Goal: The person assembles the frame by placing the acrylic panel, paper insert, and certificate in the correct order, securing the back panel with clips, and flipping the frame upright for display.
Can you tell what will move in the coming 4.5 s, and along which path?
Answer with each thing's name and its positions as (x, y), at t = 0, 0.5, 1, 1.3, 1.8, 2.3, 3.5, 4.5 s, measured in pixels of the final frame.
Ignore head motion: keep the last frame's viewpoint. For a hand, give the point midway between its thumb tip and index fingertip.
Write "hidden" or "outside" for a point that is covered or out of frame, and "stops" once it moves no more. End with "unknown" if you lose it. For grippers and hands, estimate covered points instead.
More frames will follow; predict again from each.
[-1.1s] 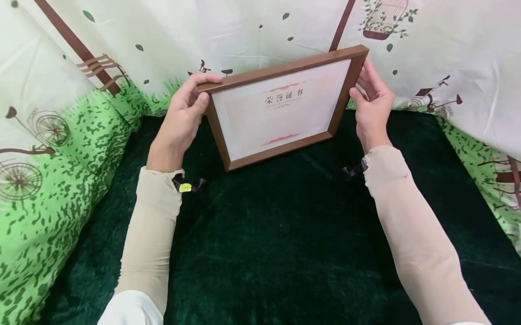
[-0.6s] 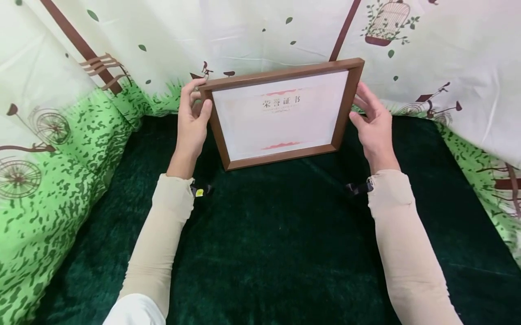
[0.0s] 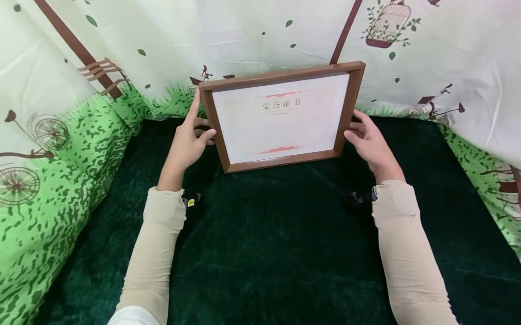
wooden picture frame with certificate: (282, 119) (289, 126) (290, 128) (292, 129) (290, 123) (293, 131) (295, 134) hidden
left hand: (209, 109) (217, 111) (220, 116) (221, 116) (221, 114) (224, 119) (221, 110) unknown
right hand: (354, 117) (365, 125) (381, 104) (383, 100) (379, 97) (390, 99) (394, 94) unknown

